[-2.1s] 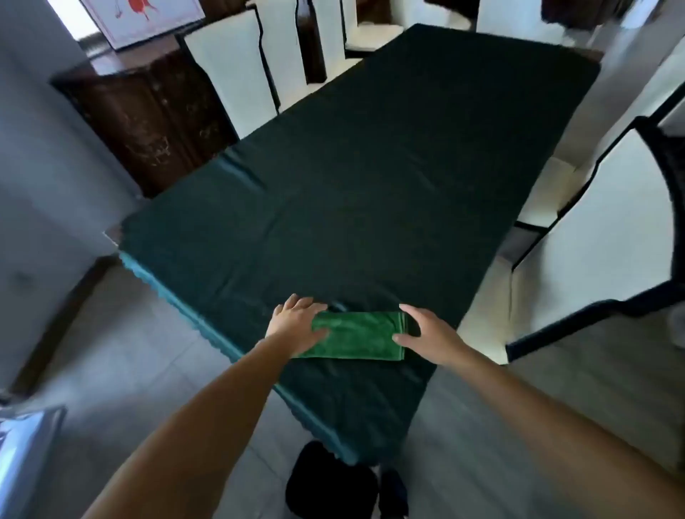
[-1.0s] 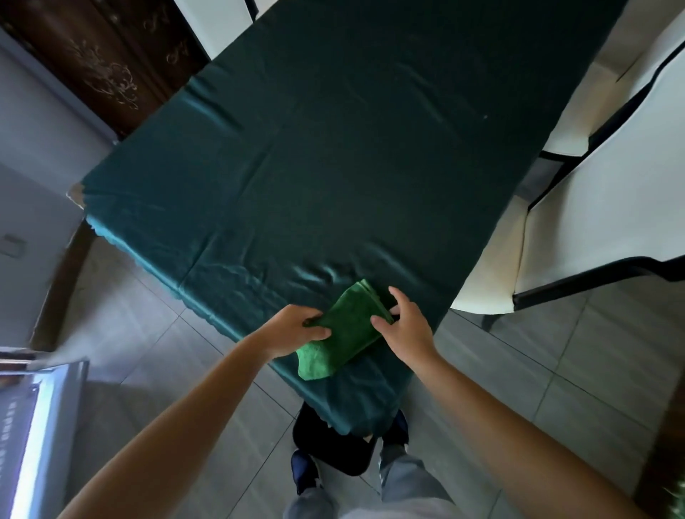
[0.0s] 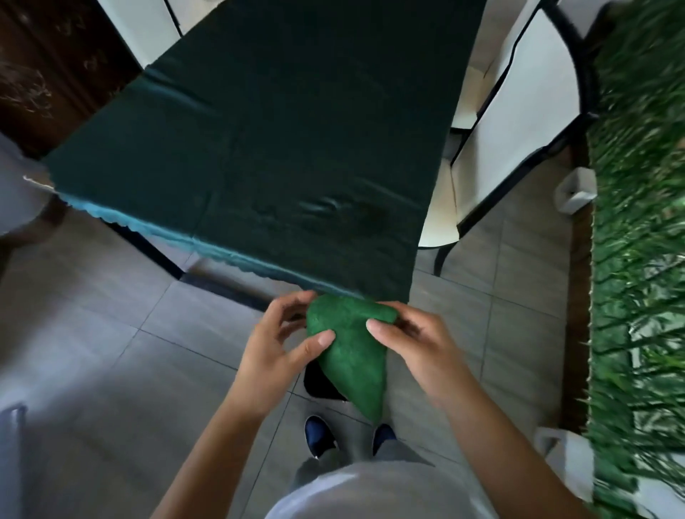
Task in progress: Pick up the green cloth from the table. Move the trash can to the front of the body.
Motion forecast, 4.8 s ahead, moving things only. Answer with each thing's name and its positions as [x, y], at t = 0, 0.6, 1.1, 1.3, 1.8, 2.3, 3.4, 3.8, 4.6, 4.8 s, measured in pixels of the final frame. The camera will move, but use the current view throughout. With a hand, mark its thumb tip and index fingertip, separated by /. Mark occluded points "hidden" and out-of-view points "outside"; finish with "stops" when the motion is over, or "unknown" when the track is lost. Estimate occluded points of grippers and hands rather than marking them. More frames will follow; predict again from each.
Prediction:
green cloth: [352, 348] [420, 498] outside outside [381, 518] [364, 423] [359, 425] [357, 416] [372, 408] [372, 405]
black trash can: [320, 383] [320, 383] [320, 383] [320, 383] [320, 383] [320, 383] [320, 383] [320, 383] [329, 404] [332, 411]
left hand: [333, 334]/[315, 300] [401, 480]/[394, 452] outside outside [368, 497]/[364, 490] [349, 414]/[344, 413] [353, 415]/[351, 407] [329, 387]/[328, 377] [322, 386]/[316, 390] [308, 387]/[307, 397]
right hand: [370, 324]/[362, 314] [430, 473]/[411, 440] outside outside [374, 515]/[386, 483] [359, 420]/[363, 396] [358, 412]/[364, 397] [357, 403]/[364, 388] [371, 396]/[376, 383] [369, 394]/[375, 381]

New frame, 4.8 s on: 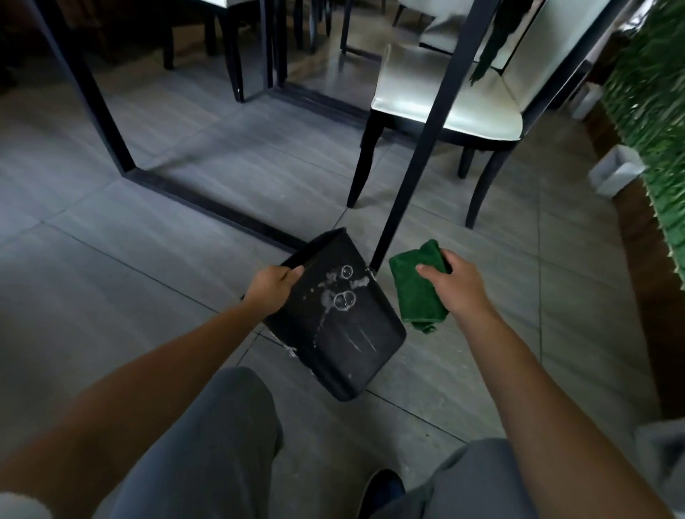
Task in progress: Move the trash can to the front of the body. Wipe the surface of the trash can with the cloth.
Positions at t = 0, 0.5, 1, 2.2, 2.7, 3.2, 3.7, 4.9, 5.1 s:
green cloth: [420, 285] [398, 303] [409, 308] [380, 288] [376, 292] [344, 311] [361, 320] [368, 330] [351, 357]
black trash can: [336, 315] [336, 319] [346, 320] [331, 340] [341, 341] [344, 347] [347, 346] [354, 343] [359, 341]
left hand: [297, 267]/[293, 290] [300, 272]/[287, 295] [340, 270]/[331, 292] [327, 265]/[325, 283] [321, 274]/[324, 296] [320, 276]/[320, 289] [320, 292]/[325, 302] [318, 286]/[313, 299] [321, 286]/[318, 302]
right hand: [417, 264]/[425, 250] [395, 291]/[403, 268] [412, 296]/[425, 288] [382, 301]/[390, 288] [378, 301]/[382, 276] [343, 307]/[345, 292] [353, 323]/[356, 305] [358, 334]/[360, 311] [346, 374]/[338, 348]

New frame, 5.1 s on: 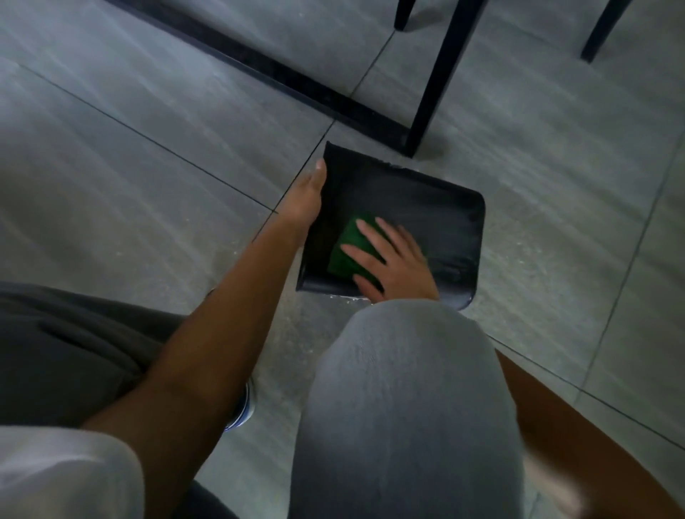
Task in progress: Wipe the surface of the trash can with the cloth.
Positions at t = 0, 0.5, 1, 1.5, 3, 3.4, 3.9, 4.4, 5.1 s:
green cloth: [366, 251] [376, 214] [466, 240] [440, 225] [423, 237] [458, 212] [454, 237] [440, 238] [463, 251]
black trash can: [390, 226] [408, 223] [398, 225] [396, 222] [373, 213] [379, 212] [380, 208] [385, 204] [393, 202]
left hand: [326, 153]/[330, 177] [336, 157]/[350, 181] [333, 169]/[340, 179] [329, 170]/[347, 192] [325, 166]/[333, 181] [345, 175]/[355, 186] [337, 166]/[350, 185] [344, 160]/[358, 185] [361, 154]/[363, 168]
right hand: [358, 270]/[350, 239] [360, 232]/[359, 202] [450, 244]/[463, 221] [425, 228]/[436, 207] [435, 216]/[456, 202] [449, 198]/[476, 188] [440, 234]/[460, 213] [419, 243]/[437, 217] [451, 249]/[473, 231]

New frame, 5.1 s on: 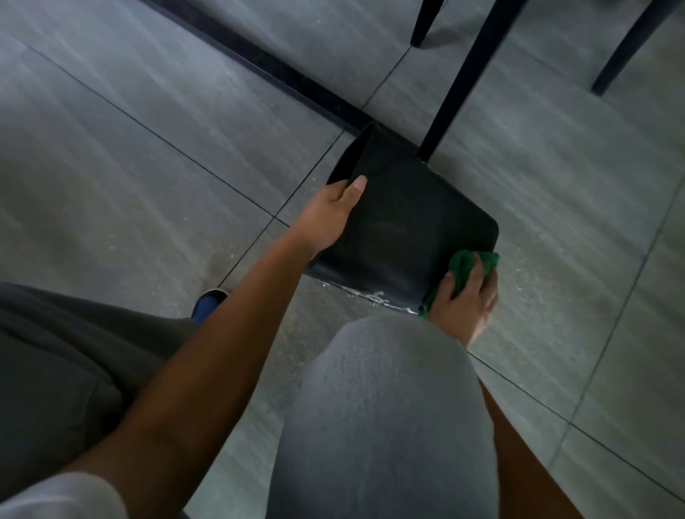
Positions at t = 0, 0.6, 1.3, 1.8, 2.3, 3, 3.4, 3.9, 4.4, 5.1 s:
green cloth: [463, 277] [471, 296] [450, 285] [475, 294] [486, 299] [499, 288] [525, 280] [565, 260] [497, 260] [459, 213]
black trash can: [398, 225] [401, 228] [408, 208] [418, 206] [422, 212] [438, 206] [426, 232] [410, 231] [409, 244] [424, 246]
left hand: [370, 175]/[370, 187] [361, 178]/[366, 201] [352, 195]/[378, 189] [400, 203]/[436, 152] [410, 181]/[427, 133] [401, 178]/[411, 177] [394, 161]/[387, 120] [354, 167]/[361, 160] [360, 179]/[370, 174] [376, 163]/[389, 180]
right hand: [452, 275]/[475, 258] [460, 311]/[474, 282] [442, 288]/[468, 263] [467, 291]/[503, 267] [477, 296]/[515, 272] [498, 282]/[536, 263] [527, 264]/[569, 254] [576, 274]/[559, 275] [535, 248]/[555, 233] [452, 199]/[465, 186]

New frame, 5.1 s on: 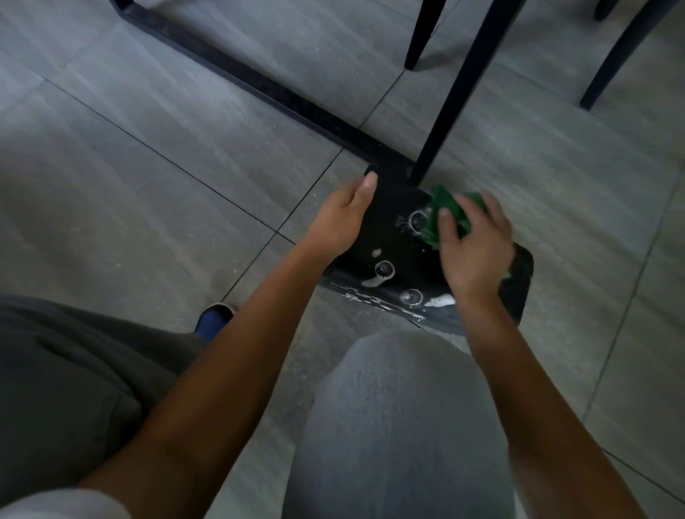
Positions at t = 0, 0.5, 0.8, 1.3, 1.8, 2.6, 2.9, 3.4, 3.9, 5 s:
green cloth: [455, 223] [502, 248] [407, 220] [412, 209] [432, 237] [392, 239] [483, 271] [479, 276] [480, 260] [405, 202]
black trash can: [422, 255] [418, 256] [424, 247] [429, 248] [419, 238] [411, 243] [412, 243] [405, 245] [408, 243] [433, 248]
left hand: [373, 176]/[386, 192] [375, 183]/[380, 179] [384, 158]/[396, 182] [386, 165]/[394, 175] [369, 171]/[361, 154] [351, 180]/[348, 166] [352, 181]/[349, 166] [347, 180]/[345, 165] [354, 178]/[352, 161] [381, 169]/[384, 174]
right hand: [447, 209]/[460, 197] [501, 246]/[512, 237] [402, 224]/[407, 203] [407, 214]/[414, 197] [428, 238]/[435, 224] [391, 243]/[393, 223] [486, 266]/[522, 245] [472, 276]/[503, 273] [467, 265]/[488, 243] [378, 212]/[395, 182]

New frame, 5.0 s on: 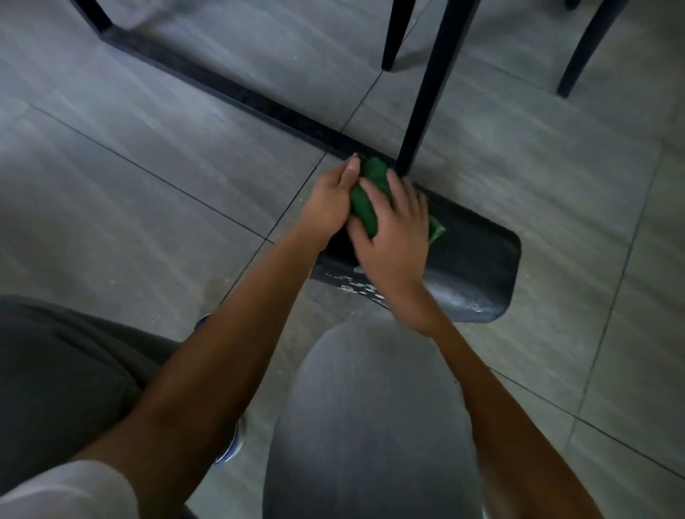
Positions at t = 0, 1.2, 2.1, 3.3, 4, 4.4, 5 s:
green cloth: [382, 201] [394, 234] [483, 271] [496, 286] [476, 260] [488, 270] [482, 279]
black trash can: [413, 244] [414, 242] [400, 231] [406, 229] [412, 220] [407, 218] [386, 236]
left hand: [356, 171]/[361, 175] [341, 184]/[343, 183] [336, 166]/[332, 156] [354, 170]/[345, 146] [373, 217]/[364, 148] [355, 232]/[365, 225] [363, 210]/[372, 193]
right hand: [356, 213]/[372, 182] [371, 245]/[384, 219] [476, 264]/[499, 244] [498, 267]/[523, 260] [503, 237]/[514, 241] [507, 256]/[527, 250] [507, 265]/[513, 255]

